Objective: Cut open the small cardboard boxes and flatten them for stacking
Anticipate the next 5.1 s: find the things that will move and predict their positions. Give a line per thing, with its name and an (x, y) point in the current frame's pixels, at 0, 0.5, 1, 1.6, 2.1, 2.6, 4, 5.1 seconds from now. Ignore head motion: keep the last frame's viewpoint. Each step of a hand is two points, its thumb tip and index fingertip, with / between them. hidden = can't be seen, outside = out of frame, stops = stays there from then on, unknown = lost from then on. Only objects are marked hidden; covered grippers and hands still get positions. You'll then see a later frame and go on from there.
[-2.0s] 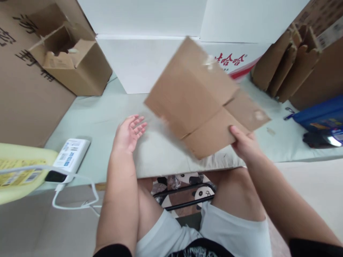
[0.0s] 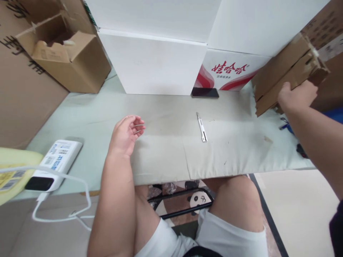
flattened brown cardboard box: (286, 75) (280, 70) (265, 75) stops
small taped cardboard box: (67, 57) (67, 57) (67, 57) (67, 57) outside (41, 107) (187, 126) (189, 126)
left hand: (136, 117)/(137, 120) (140, 115)/(141, 118) (139, 114)/(140, 117) (116, 121)/(120, 121) (86, 122)/(76, 139) (36, 128)/(45, 140) (122, 106)/(140, 105) (123, 109)/(136, 107)

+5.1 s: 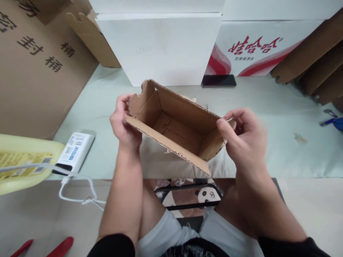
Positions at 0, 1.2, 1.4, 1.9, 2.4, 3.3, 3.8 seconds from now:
small taped cardboard box: (176, 128) (187, 120) (180, 128) (169, 117) (175, 113) (170, 114) (225, 101)
left hand: (115, 104)/(133, 101) (153, 110)/(149, 99) (154, 111)/(147, 95) (127, 105)/(129, 99) (130, 112)/(136, 97) (141, 116)/(131, 93) (164, 128)/(159, 108)

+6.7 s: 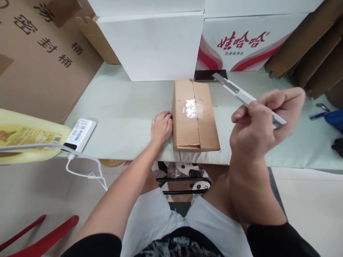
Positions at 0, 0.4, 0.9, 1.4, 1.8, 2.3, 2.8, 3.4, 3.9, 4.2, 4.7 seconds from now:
small taped cardboard box: (195, 116) (195, 116) (189, 118) (188, 119) (188, 118) (188, 120) (188, 119) (189, 119) (189, 119) (188, 118) (184, 117)
silver utility knife: (249, 100) (222, 114) (214, 120) (212, 122) (210, 122) (210, 124) (210, 127) (212, 129) (249, 115) (217, 113) (228, 108)
left hand: (170, 119)/(176, 118) (170, 119)/(175, 118) (185, 70)/(190, 76) (191, 81)/(187, 87) (190, 82)/(186, 87) (189, 82)/(185, 86) (189, 81)/(185, 85) (188, 81)/(185, 85) (188, 82)/(185, 85) (188, 82)/(185, 86) (160, 59)/(166, 56)
right hand: (250, 102)/(261, 110) (209, 113)/(215, 112) (202, 119)/(205, 115) (202, 122)/(205, 116) (201, 123)/(204, 116) (201, 125)/(203, 118) (199, 126)/(202, 120) (199, 126)/(206, 120) (227, 113)/(238, 106) (205, 120)/(210, 111) (216, 102)/(212, 105)

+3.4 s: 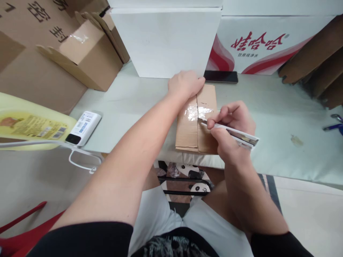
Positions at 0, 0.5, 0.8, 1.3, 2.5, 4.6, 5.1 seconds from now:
small taped cardboard box: (197, 119) (197, 119) (196, 118) (191, 116) (167, 112) (166, 132) (192, 171)
silver utility knife: (228, 132) (270, 120) (226, 115) (239, 111) stops
left hand: (199, 80)/(195, 84) (199, 80)/(195, 84) (200, 80)/(195, 84) (174, 54)/(180, 51) (143, 122)/(146, 120) unknown
right hand: (210, 127)/(220, 122) (243, 116)/(256, 110) (213, 121)/(218, 112) (227, 104)/(222, 106) (207, 130)/(200, 116) (225, 115)/(211, 113) (208, 129)/(209, 130)

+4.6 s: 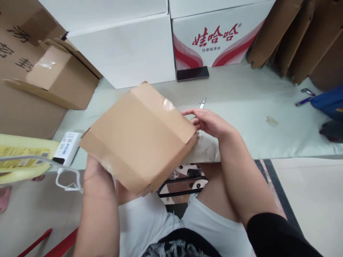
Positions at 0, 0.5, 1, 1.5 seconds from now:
small taped cardboard box: (139, 139) (170, 172) (137, 128) (143, 112)
right hand: (188, 113)/(181, 113) (175, 129)/(180, 129) (197, 95)/(183, 107) (182, 113)/(184, 108)

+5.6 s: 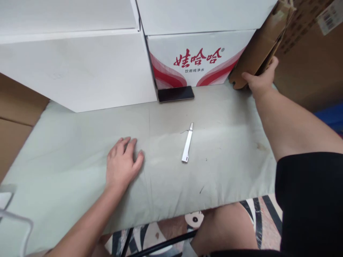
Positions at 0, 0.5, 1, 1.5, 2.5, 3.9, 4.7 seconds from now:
small taped cardboard box: hidden (298, 23) (286, 47) (275, 50) hidden hidden hidden
stack of flattened cardboard boxes: hidden (318, 34) (308, 56) (299, 41) hidden hidden hidden
left hand: (139, 151)/(135, 140) (138, 151)/(135, 140) (138, 151)/(135, 140) (138, 150)/(135, 140) (138, 151)/(135, 140) (138, 151)/(137, 140) (65, 187)/(78, 181)

